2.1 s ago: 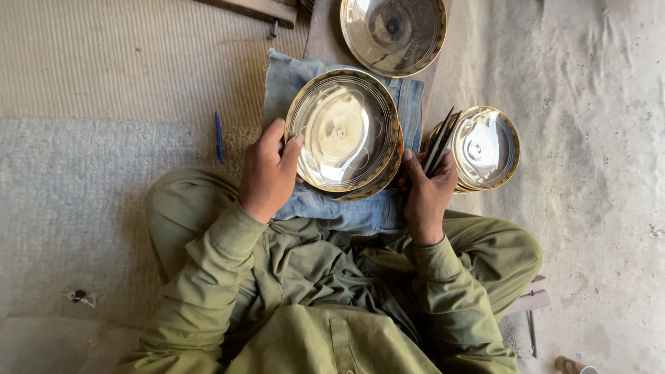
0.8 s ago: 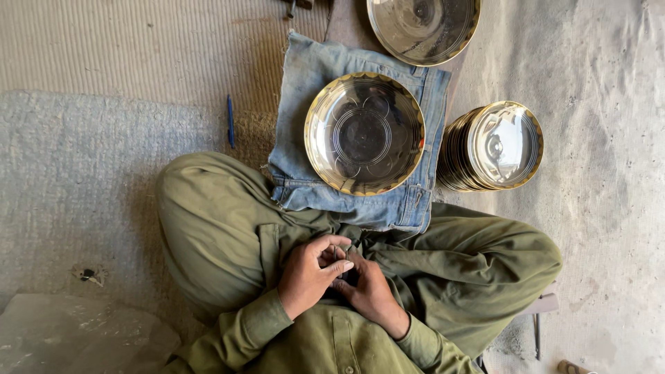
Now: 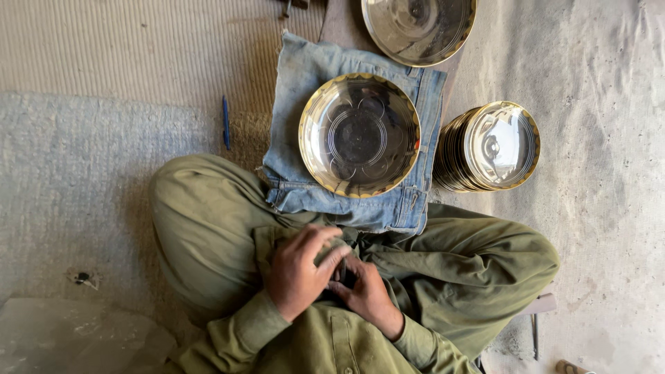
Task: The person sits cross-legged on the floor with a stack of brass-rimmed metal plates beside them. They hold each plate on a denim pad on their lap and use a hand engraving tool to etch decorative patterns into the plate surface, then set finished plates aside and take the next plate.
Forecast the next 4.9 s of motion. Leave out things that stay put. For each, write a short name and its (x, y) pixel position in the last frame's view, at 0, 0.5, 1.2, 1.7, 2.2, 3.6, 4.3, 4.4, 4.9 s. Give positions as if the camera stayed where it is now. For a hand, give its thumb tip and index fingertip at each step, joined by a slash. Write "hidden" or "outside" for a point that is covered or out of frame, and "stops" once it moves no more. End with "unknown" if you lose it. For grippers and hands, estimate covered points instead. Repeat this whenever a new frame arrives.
brass-rimmed metal plate with petal engraving: (359, 135) (352, 136) (306, 263) (306, 263) (306, 263) (303, 253) (370, 132) (369, 126) (356, 138)
two-pronged metal engraving divider: (344, 270) (416, 248) (408, 136) (397, 122) (365, 98) (452, 181) (498, 184) (469, 184) (352, 237)
left hand: (344, 246)/(335, 228) (307, 114)/(300, 107) (325, 220)/(324, 221) (344, 201)/(335, 190) (349, 197)/(351, 179) (289, 232)/(277, 222) (327, 99)/(327, 81) (332, 98)/(327, 78) (356, 234)/(344, 223)
right hand: (326, 286)/(334, 270) (397, 258)/(421, 227) (408, 150)/(408, 120) (397, 138)/(397, 107) (389, 78)/(388, 88) (443, 191)/(464, 166) (483, 202)/(501, 182) (459, 203)/(474, 184) (338, 252)/(344, 235)

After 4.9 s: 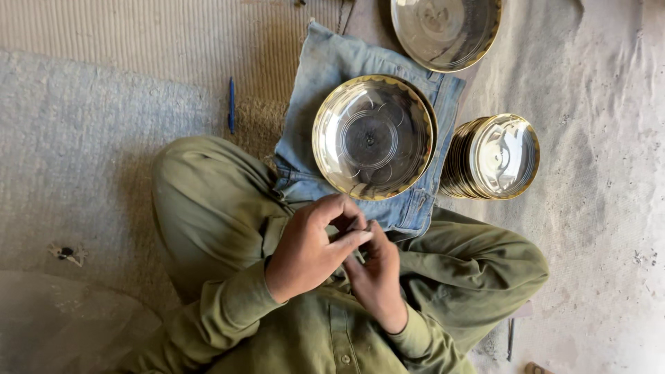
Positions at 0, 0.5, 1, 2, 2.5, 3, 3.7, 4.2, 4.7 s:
two-pronged metal engraving divider: (359, 235) (320, 263) (320, 265) (323, 268) (423, 219) (411, 156) (406, 157) (407, 157) (408, 151)
left hand: (365, 233)/(355, 221) (328, 260)/(320, 252) (327, 265)/(314, 259) (331, 270)/(312, 261) (358, 116)/(348, 72) (382, 160)/(352, 74) (381, 153)/(351, 77) stops
right hand: (340, 248)/(348, 232) (313, 274)/(313, 259) (310, 278)/(323, 266) (310, 280)/(326, 273) (398, 235)/(431, 194) (411, 177)/(415, 137) (402, 175)/(414, 139) (402, 177)/(418, 142) (403, 167)/(411, 133)

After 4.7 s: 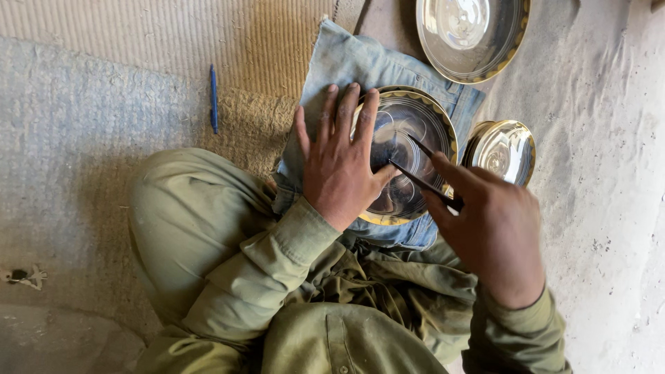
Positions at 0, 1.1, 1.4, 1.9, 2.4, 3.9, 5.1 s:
two-pronged metal engraving divider: (428, 177) (461, 190) (424, 220) (423, 217) (421, 217) (429, 185) (428, 183)
left hand: (396, 170)/(370, 89) (426, 193)/(392, 115) (442, 225)/(436, 207) (434, 225)/(427, 203) (435, 220)/(405, 211) (401, 169)/(372, 93) (397, 171)/(371, 92)
right hand: (421, 193)/(433, 158) (431, 197)/(467, 168) (397, 232)/(423, 220) (395, 225)/(407, 209) (392, 222)/(418, 228) (427, 205)/(437, 162) (425, 202)/(434, 161)

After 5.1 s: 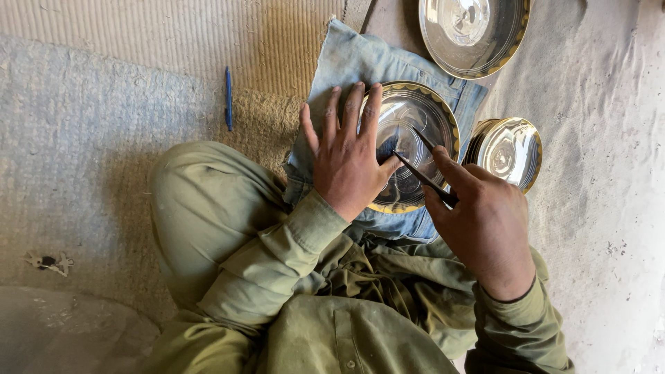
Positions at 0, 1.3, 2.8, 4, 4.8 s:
brass-rimmed metal plate with petal engraving: (396, 149) (396, 149) (396, 149) (336, 137) (73, 178)
two-pronged metal engraving divider: (429, 169) (400, 149) hidden (508, 203) (497, 201)
left hand: (400, 161)/(374, 85) (393, 161)/(370, 84) (385, 174)/(368, 84) (254, 119)/(253, 100) (132, 142)/(109, 131)
right hand: (427, 188)/(435, 148) (422, 140)/(385, 128) (395, 173)/(397, 175) (499, 209)/(513, 200) (480, 207)/(498, 199)

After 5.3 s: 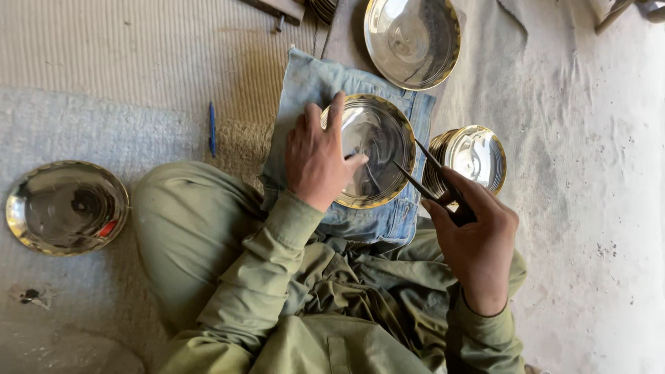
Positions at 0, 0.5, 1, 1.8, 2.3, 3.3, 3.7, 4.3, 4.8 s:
two-pronged metal engraving divider: (434, 184) (391, 166) (391, 167) (390, 166) (391, 166) (389, 163) (405, 164) stops
left hand: (363, 159)/(340, 93) (366, 163)/(332, 93) (365, 162)/(332, 93) (366, 162)/(332, 93) (366, 163)/(333, 96) (366, 164)/(329, 100) (377, 177)/(362, 134) (381, 163)/(355, 95) (381, 163)/(355, 94)
right hand: (427, 201)/(444, 167) (387, 184)/(397, 146) (387, 185)/(396, 148) (386, 184)/(395, 149) (388, 185)/(397, 148) (390, 183)/(394, 147) (403, 182)/(408, 145) stops

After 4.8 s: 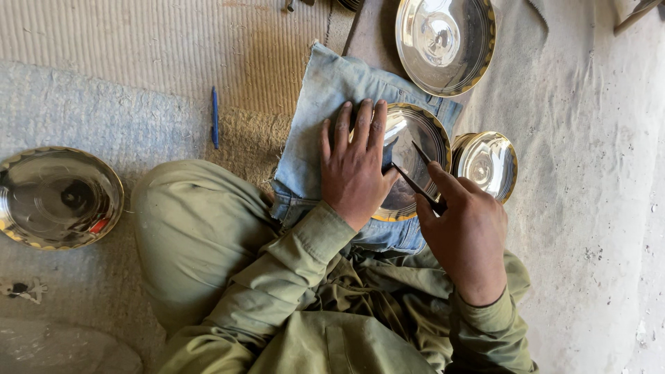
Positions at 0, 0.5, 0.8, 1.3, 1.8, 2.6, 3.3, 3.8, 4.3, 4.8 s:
brass-rimmed metal plate: (395, 162) (395, 162) (395, 162) (395, 162) (400, 178) (399, 189) (425, 192) (431, 191) (425, 178) (297, 124)
two-pronged metal engraving divider: (423, 181) (423, 181) (423, 181) (423, 182) (430, 155) (392, 177) (398, 183) (399, 182) (413, 183) (515, 218)
left hand: (397, 172)/(378, 100) (397, 172)/(379, 101) (398, 173)/(378, 100) (396, 172)/(377, 99) (367, 143)/(360, 114) (354, 151)/(338, 156) (341, 153)/(329, 161) (343, 166)/(329, 166) (444, 142)/(443, 138) (238, 27)/(234, 23)
right hand: (417, 199)/(430, 163) (419, 201)/(427, 162) (419, 200)/(427, 163) (417, 200)/(427, 164) (432, 172)/(424, 140) (407, 199)/(405, 200) (421, 206)/(415, 210) (421, 202)/(411, 206) (434, 202)/(416, 205) (511, 226)/(529, 198)

